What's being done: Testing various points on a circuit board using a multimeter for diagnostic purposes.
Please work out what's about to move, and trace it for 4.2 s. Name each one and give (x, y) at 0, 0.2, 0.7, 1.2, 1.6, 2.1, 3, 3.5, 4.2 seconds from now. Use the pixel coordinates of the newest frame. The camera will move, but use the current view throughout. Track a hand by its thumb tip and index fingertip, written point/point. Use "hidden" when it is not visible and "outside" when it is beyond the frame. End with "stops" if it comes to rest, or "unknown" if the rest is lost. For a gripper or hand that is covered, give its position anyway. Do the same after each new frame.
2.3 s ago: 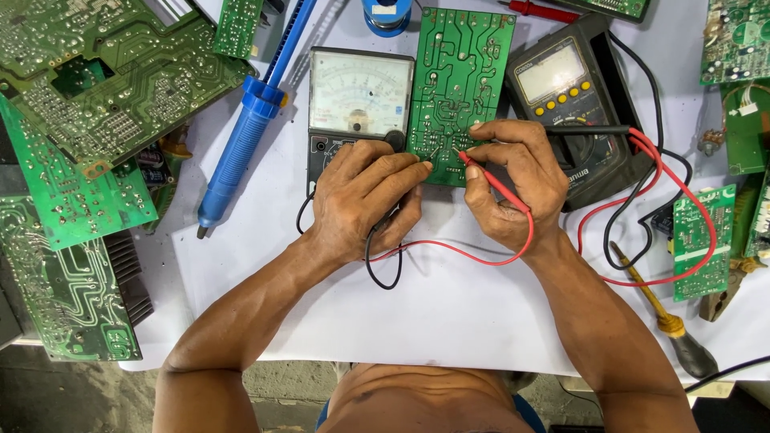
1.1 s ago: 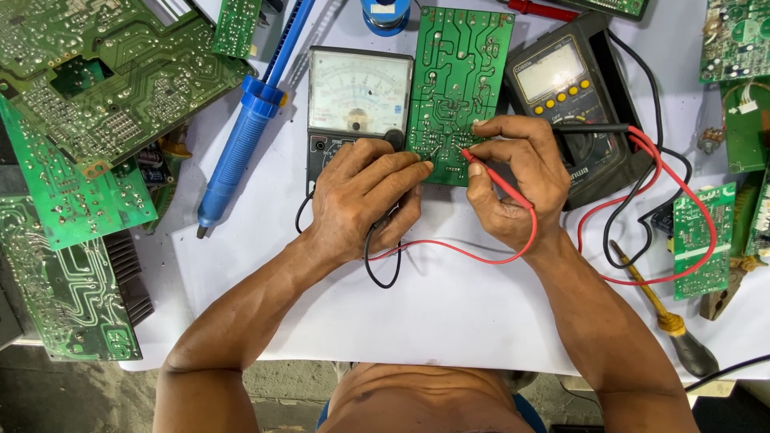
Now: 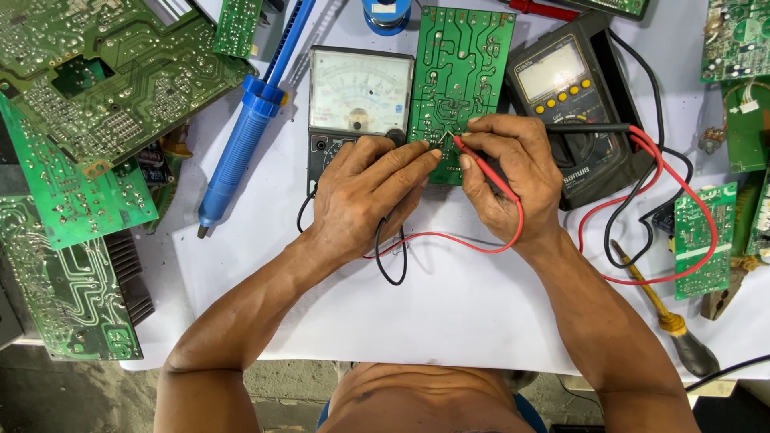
red multimeter test probe: (487, 170) (491, 166) (490, 165) (485, 160) (486, 159) (487, 154) stops
black multimeter test probe: (403, 186) (402, 186) (407, 180) (414, 174) (413, 176) (413, 170) (420, 165) (414, 166) (412, 165)
left hand: (421, 172)/(440, 155) (421, 172)/(438, 154) (422, 168)/(440, 147) (425, 167)/(446, 137) (427, 164)/(445, 133) (424, 156)/(441, 127) (428, 156)/(451, 125) (426, 153)/(441, 124) (424, 156)/(439, 127)
right hand: (465, 151)/(465, 140) (470, 147)/(472, 134) (469, 147)/(470, 133) (470, 144)/(472, 125) (470, 145)/(473, 124) (470, 142)/(472, 120) (481, 132)/(484, 113) (472, 137)/(474, 118) (475, 136)/(477, 115)

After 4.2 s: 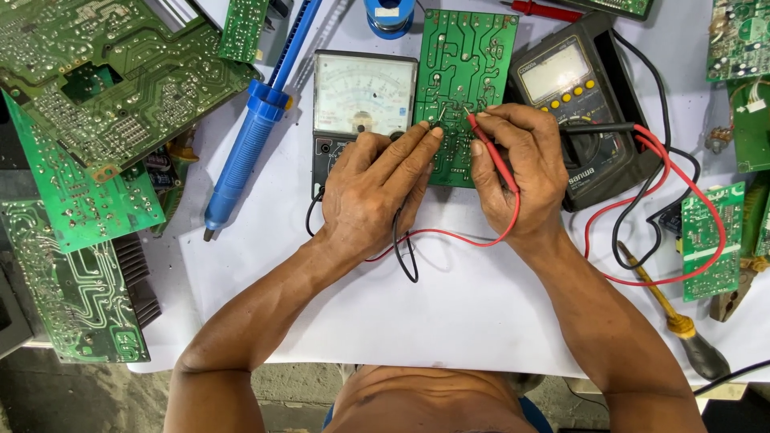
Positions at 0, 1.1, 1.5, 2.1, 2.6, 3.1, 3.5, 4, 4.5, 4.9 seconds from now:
red multimeter test probe: (494, 154) (495, 149) (493, 153) (494, 163) (496, 162) (494, 167) (499, 180) (504, 178) (506, 181) (508, 183)
black multimeter test probe: (415, 168) (417, 165) (417, 165) (419, 169) (418, 179) (413, 180) (413, 187) (416, 192) (413, 198) (411, 205)
left hand: (427, 160)/(442, 131) (428, 153)/(444, 123) (431, 154)/(446, 124) (427, 161)/(446, 133) (429, 172)/(447, 144) (429, 173)/(447, 145) (428, 180)/(449, 153) (431, 183)/(455, 155) (429, 187)/(454, 162) (431, 190)/(455, 167)
right hand: (478, 140)/(481, 118) (480, 136)/(483, 112) (476, 138)/(478, 116) (479, 142)/(485, 126) (480, 142)/(483, 128) (476, 149)/(478, 135) (477, 157)/(480, 151) (485, 156)/(486, 150) (485, 156)/(488, 152) (485, 162)/(486, 160)

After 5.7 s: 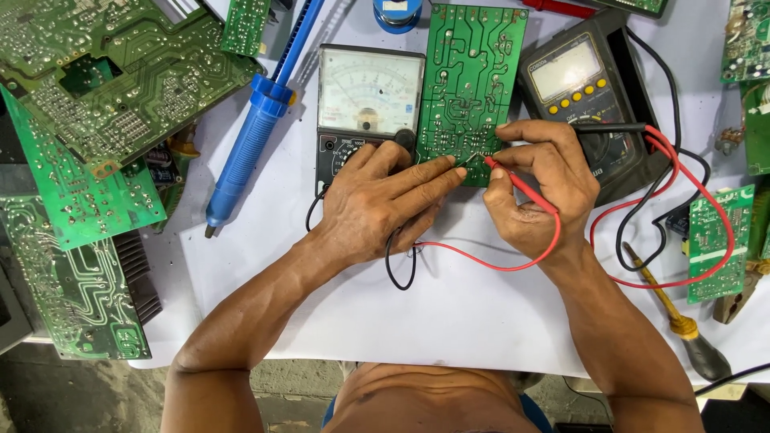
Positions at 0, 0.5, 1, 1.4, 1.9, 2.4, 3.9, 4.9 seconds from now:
black multimeter test probe: (419, 206) (418, 207) (414, 216) (411, 217) (419, 206) (424, 200) (428, 194) (427, 191)
left hand: (437, 195)/(462, 173) (438, 195)/(463, 174) (439, 198)/(464, 182) (436, 198)/(462, 183) (439, 190)/(469, 166) (440, 189)/(469, 165) (448, 183)/(471, 155) (448, 182)/(472, 152)
right hand: (500, 163)/(500, 163) (502, 161)/(501, 156) (498, 170)/(496, 165) (501, 172)/(499, 164) (502, 166)/(501, 161) (508, 165)/(508, 162) (508, 155)/(511, 151) (508, 156)/(512, 150)

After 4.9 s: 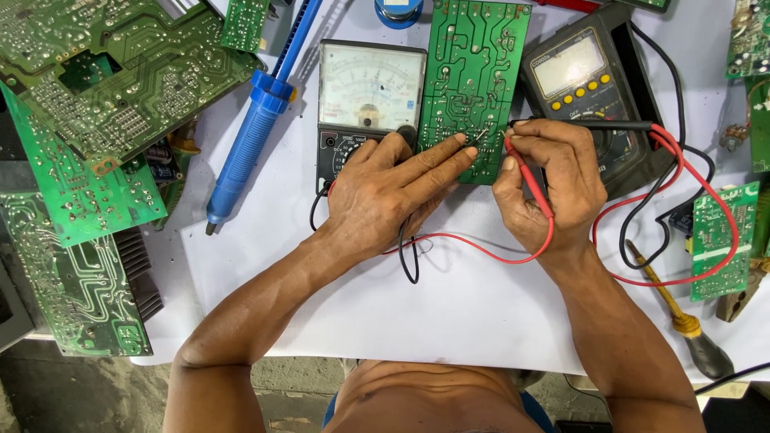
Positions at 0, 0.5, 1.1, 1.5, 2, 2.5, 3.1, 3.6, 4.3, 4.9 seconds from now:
red multimeter test probe: (528, 178) (520, 173) (522, 171) (521, 171) (493, 189) (486, 182) (485, 179) (479, 176) (482, 173) (470, 183)
black multimeter test probe: (427, 189) (430, 184) (431, 186) (419, 194) (405, 209) (403, 207) stops
left hand: (448, 180)/(473, 149) (450, 175)/(475, 144) (450, 175)/(476, 144) (444, 181)/(463, 156) (430, 177)/(440, 166) (433, 175)/(439, 169) (437, 172)/(439, 163) (434, 170)/(438, 156) stops
right hand: (509, 154)/(513, 147) (499, 150)/(501, 139) (502, 148)/(501, 139) (504, 147)/(503, 135) (466, 177)/(463, 155) (464, 171)/(460, 149) (459, 168)/(459, 144) (454, 161)/(456, 137) (459, 157)/(461, 136) (453, 160)/(455, 141)

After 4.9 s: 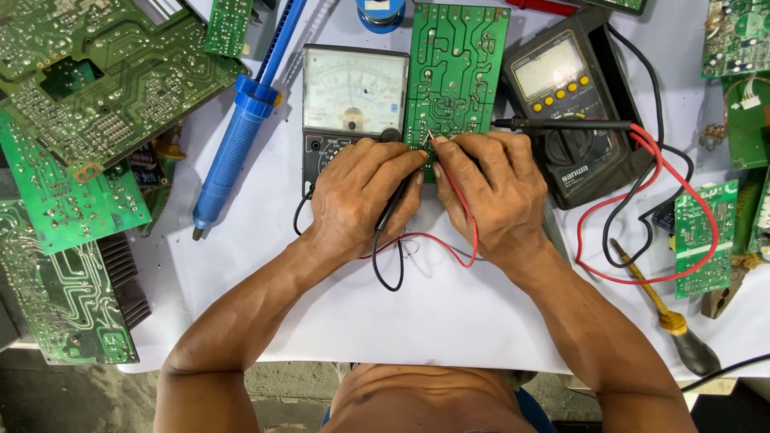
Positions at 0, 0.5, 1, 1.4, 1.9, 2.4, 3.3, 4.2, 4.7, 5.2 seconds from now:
red multimeter test probe: (455, 183) (466, 184) (472, 182) (477, 180) (477, 176) (473, 181) (474, 193) (483, 194) stops
black multimeter test probe: (392, 203) (389, 206) (389, 210) (393, 208) (389, 207) (389, 213) (385, 211) (383, 214) stops
left hand: (420, 173)/(426, 157) (419, 175)/(426, 162) (420, 182)/(426, 173) (423, 179)/(431, 163) (415, 174)/(425, 162) (420, 185)/(426, 179) (419, 185)/(424, 179) (412, 184)/(420, 178) (414, 186)/(422, 181) (416, 186)/(423, 184)
right hand: (438, 160)/(440, 142) (445, 164)/(447, 145) (448, 165)/(447, 148) (456, 161)/(455, 147) (458, 158)/(457, 141) (451, 165)/(449, 146) (449, 177)/(446, 164) (457, 174)/(455, 163) stops

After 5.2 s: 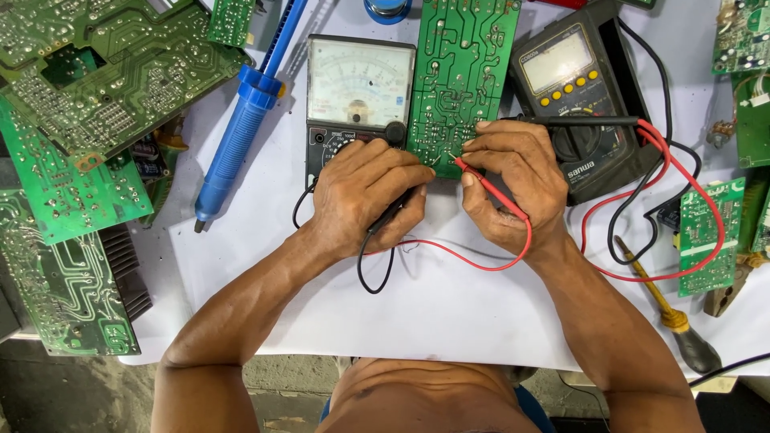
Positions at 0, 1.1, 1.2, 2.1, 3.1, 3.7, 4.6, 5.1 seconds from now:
red multimeter test probe: (492, 189) (482, 192) (475, 192) (461, 190) (459, 183) (465, 184) stops
right hand: (464, 168)/(462, 160) (451, 179)/(449, 166) (447, 178)/(445, 164) (436, 175)/(433, 152) (439, 169)/(437, 148) stops

